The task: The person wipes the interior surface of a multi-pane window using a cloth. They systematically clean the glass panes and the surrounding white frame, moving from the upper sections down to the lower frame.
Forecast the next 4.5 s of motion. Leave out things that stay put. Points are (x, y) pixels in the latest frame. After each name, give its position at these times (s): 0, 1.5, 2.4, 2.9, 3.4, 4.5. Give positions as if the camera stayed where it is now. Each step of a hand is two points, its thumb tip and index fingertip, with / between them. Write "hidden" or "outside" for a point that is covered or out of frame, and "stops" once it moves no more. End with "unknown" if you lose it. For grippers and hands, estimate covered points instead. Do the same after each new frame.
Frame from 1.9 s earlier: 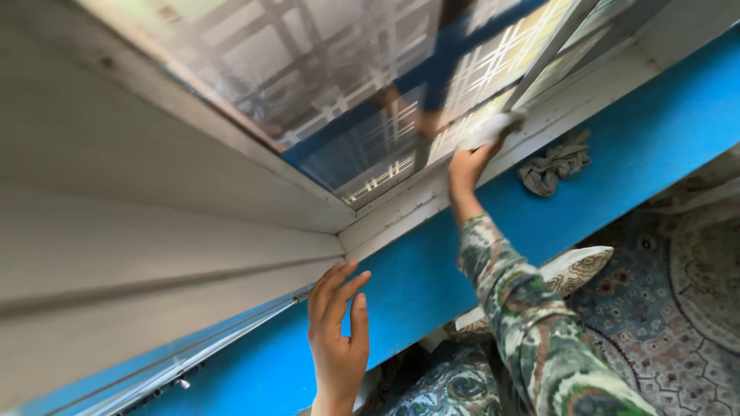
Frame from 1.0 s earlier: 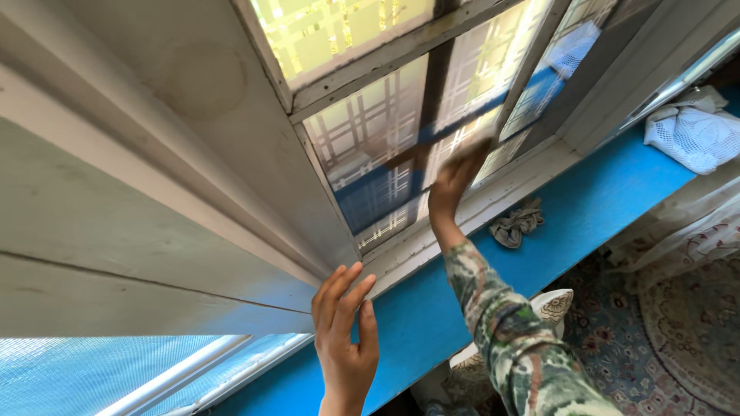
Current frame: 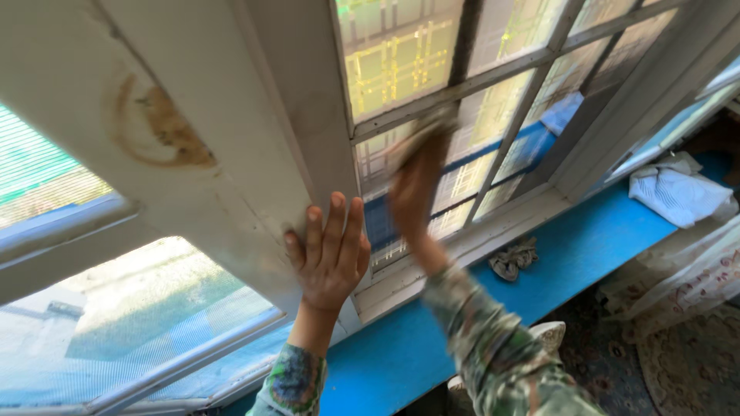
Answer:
off-white cleaning cloth: (425, 131) (488, 163) (458, 118) (484, 164) (362, 161) (482, 181)
left hand: (357, 231)/(356, 199) (347, 224)/(345, 193) (354, 220)/(341, 201) (354, 223)/(343, 206) (354, 219)/(343, 204) (423, 281)/(415, 253)
right hand: (405, 160)/(432, 131) (468, 176)/(495, 158) (430, 155)/(453, 130) (477, 185)/(485, 156) (352, 202)/(358, 172) (458, 194)/(487, 176)

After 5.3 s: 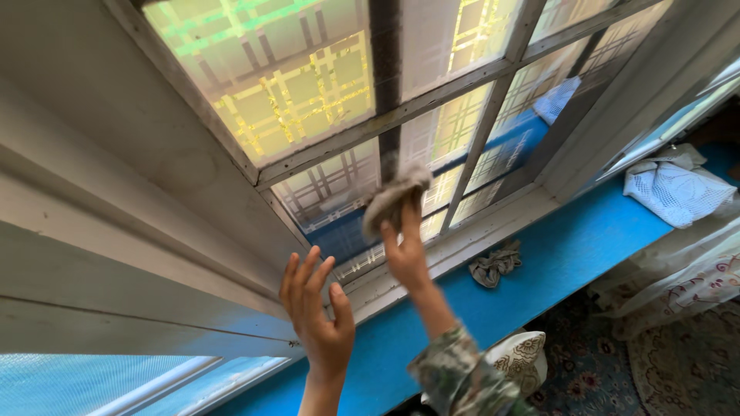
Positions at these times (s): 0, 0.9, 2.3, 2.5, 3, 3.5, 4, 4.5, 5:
off-white cleaning cloth: (394, 200) (428, 143) (335, 277) (354, 192) (402, 236) (414, 132) (303, 228) (395, 244) (466, 142)
left hand: (334, 285)/(330, 262) (338, 285)/(345, 268) (304, 355)/(314, 335) (308, 348)/(319, 330) (309, 348)/(322, 331) (269, 345)/(282, 325) (270, 337)/(275, 322) (285, 337)/(296, 324) (315, 343)/(323, 331)
right hand: (385, 224)/(408, 190) (415, 178)/(442, 132) (327, 289)/(340, 274) (330, 227)/(361, 198) (393, 241)/(400, 226) (397, 141)/(429, 131) (301, 240)/(306, 234) (391, 228)/(396, 223) (442, 166)/(464, 147)

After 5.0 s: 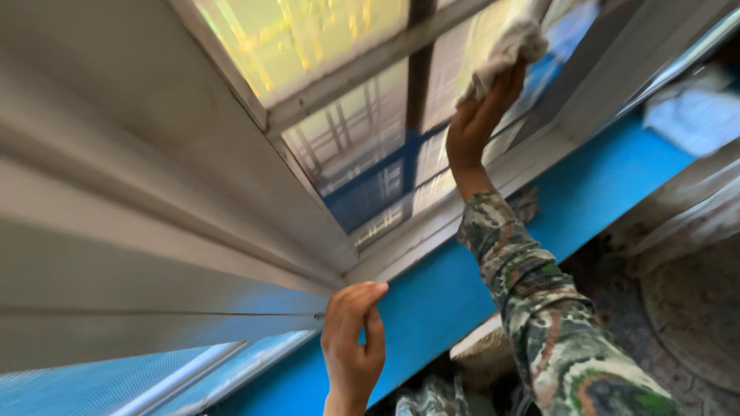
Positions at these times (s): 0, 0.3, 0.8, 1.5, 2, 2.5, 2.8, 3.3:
off-white cleaning cloth: (506, 55) (446, 181) (372, 239) (393, 87) (495, 23) (468, 94) (500, 60) (476, 50)
left hand: (370, 303)/(379, 288) (363, 315)/(370, 299) (396, 295)/(358, 260) (392, 118)/(434, 69) (490, 61)/(528, 20) (475, 114)/(507, 80) (493, 92)/(526, 56) (468, 89)/(515, 48)
right hand: (476, 91)/(505, 62) (441, 182)/(459, 170) (388, 249)/(381, 227) (554, 176)/(538, 161) (591, 176)/(573, 164) (632, 188)/(613, 178) (639, 205)/(618, 193) (636, 200)/(616, 187)

